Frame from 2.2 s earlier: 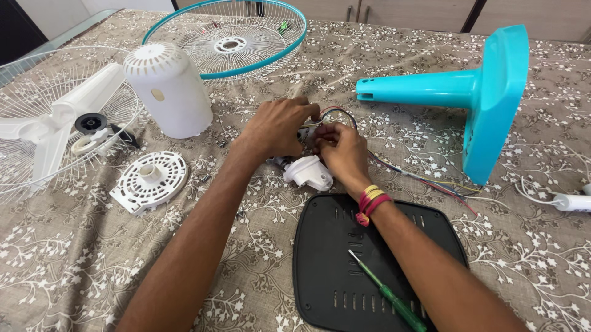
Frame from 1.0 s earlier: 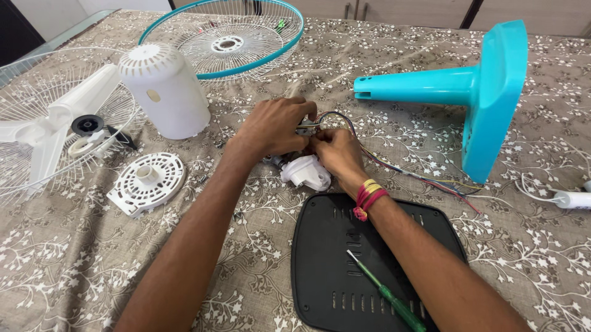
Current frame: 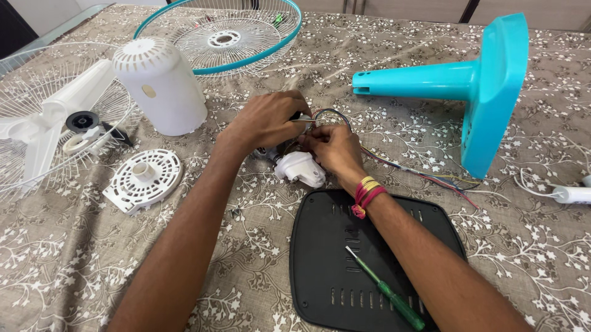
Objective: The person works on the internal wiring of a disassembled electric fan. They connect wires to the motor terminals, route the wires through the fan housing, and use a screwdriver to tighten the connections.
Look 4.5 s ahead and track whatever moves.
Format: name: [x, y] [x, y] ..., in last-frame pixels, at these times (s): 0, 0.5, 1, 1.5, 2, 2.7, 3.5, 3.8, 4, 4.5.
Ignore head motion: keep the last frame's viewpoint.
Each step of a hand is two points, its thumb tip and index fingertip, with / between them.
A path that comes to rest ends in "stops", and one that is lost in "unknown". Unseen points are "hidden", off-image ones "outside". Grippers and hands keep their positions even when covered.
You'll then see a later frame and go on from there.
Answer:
fan motor with white bracket: [290, 143] [290, 144] [290, 144] [282, 137] [275, 132] [274, 131] [274, 130] [274, 132] [275, 132] [279, 133]
left hand: [299, 129]/[304, 116] [293, 151]/[305, 116] [289, 146]/[306, 116] [285, 138]/[299, 109] [287, 134]/[295, 102] [287, 136]/[294, 103] [287, 136]/[295, 103] [288, 137]/[295, 102] stops
right hand: [302, 140]/[306, 141] [305, 138]/[304, 137] [310, 138]/[306, 138] [316, 120]/[312, 123] [242, 221]/[240, 208] [245, 217]/[245, 216] [312, 143]/[309, 139] [318, 129]/[316, 126] [318, 131]/[314, 125] [296, 146]/[290, 143]

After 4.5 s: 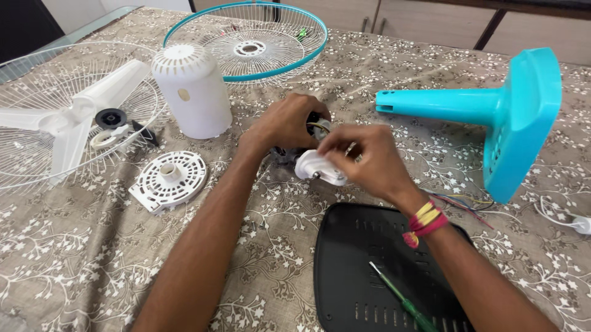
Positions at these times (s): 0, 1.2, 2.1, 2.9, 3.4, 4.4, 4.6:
fan motor with white bracket: [305, 144] [304, 146] [304, 160] [312, 131] [311, 161] [314, 156] [314, 157]
left hand: [317, 149]/[324, 118] [317, 150]/[327, 119] [327, 137]/[332, 110] [337, 141]/[333, 129] [332, 145]/[332, 107] [317, 159]/[333, 132] [314, 159]/[331, 131]
right hand: [326, 158]/[319, 154] [271, 220]/[267, 215] [263, 107]/[268, 104] [225, 172]/[224, 165] [282, 107]/[289, 107] [345, 149]/[340, 153] [351, 146]/[346, 150]

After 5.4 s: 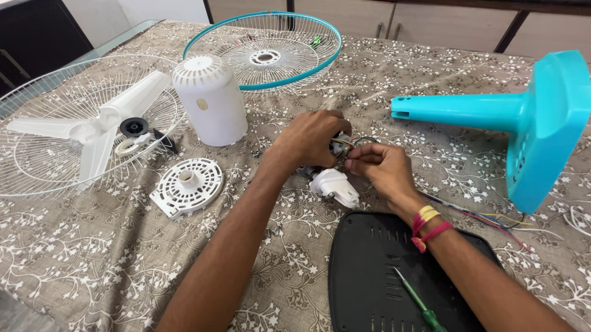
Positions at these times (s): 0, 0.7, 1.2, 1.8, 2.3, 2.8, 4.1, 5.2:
right hand: [349, 165]/[349, 156] [347, 154]/[357, 151] [348, 153]/[356, 150] [345, 155]/[349, 153] [347, 152]/[351, 158] [348, 156]/[352, 159] stops

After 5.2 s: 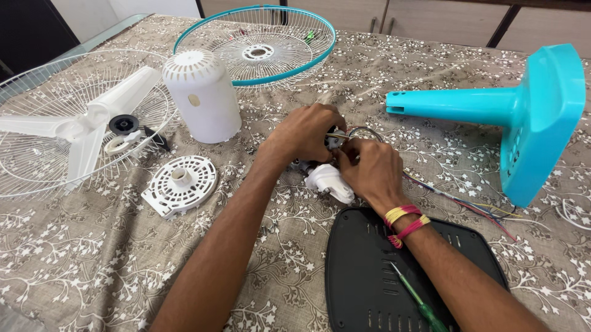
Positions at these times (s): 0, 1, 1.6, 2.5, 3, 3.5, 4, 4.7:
green screwdriver: [418, 301] [414, 288] [381, 160] [374, 165] [372, 163] [367, 161] [361, 159] [359, 155]
left hand: [326, 157]/[341, 130] [332, 158]/[345, 129] [326, 156]/[343, 129] [324, 155]/[340, 129] [324, 153]/[340, 127] [325, 152]/[336, 125] [324, 151]/[333, 122] [320, 147]/[330, 121]
right hand: [342, 155]/[346, 153] [403, 307]/[427, 281] [367, 154]/[364, 147] [362, 163]/[361, 156] [359, 158]/[361, 154] [354, 152]/[357, 156] [355, 155]/[355, 157] [350, 152]/[348, 149]

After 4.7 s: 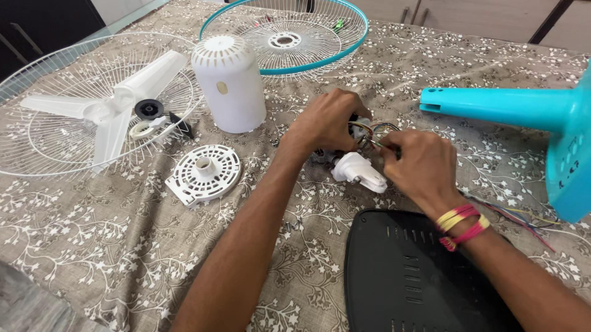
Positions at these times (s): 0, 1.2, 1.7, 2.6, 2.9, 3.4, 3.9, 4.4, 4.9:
green screwdriver: [392, 153] [387, 149] [397, 161] [392, 145] [384, 146] [392, 148] [390, 159] [458, 195] [478, 199]
bundle of colored wires: [477, 200] [477, 200] [477, 200] [477, 200] [477, 200] [477, 200] [477, 200] [456, 177] [494, 191]
left hand: [351, 142]/[363, 115] [348, 140]/[363, 113] [351, 146]/[365, 117] [354, 150]/[354, 114] [351, 146]/[356, 116] [348, 146]/[359, 114] [348, 150]/[360, 121] [356, 154]/[375, 121] [356, 152]/[377, 130]
right hand: [384, 150]/[381, 146] [392, 146]/[391, 154] [377, 146]/[375, 158] [386, 146]/[378, 136] [380, 147]/[379, 138] [372, 142]/[371, 154] [375, 159]/[377, 170] [438, 195]/[446, 193] [462, 200]/[469, 200]

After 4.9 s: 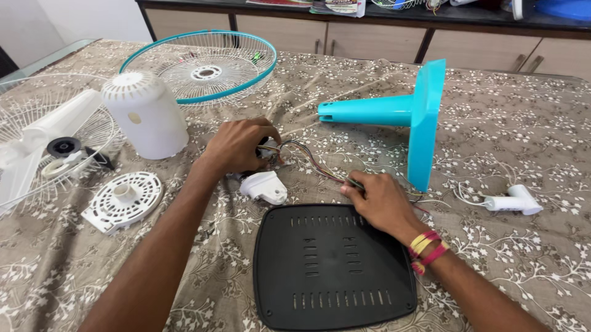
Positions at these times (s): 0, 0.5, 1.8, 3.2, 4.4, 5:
fan motor with white bracket: [257, 160] [253, 157] [247, 165] [224, 137] [209, 129] [209, 129]
green screwdriver: [356, 185] [353, 185] [325, 167] [457, 179] [410, 173] [379, 198]
bundle of colored wires: [323, 172] [316, 166] [292, 160] [333, 157] [262, 168] [249, 152]
left hand: [261, 162]/[276, 142] [268, 162]/[269, 140] [262, 169]/[272, 134] [237, 141]/[248, 116] [360, 176]/[362, 173] [327, 154]/[327, 158]
right hand: [343, 188]/[351, 187] [342, 188]/[350, 187] [313, 174]/[323, 160] [430, 179]/[426, 182] [384, 175]/[383, 177] [370, 188]/[379, 177]

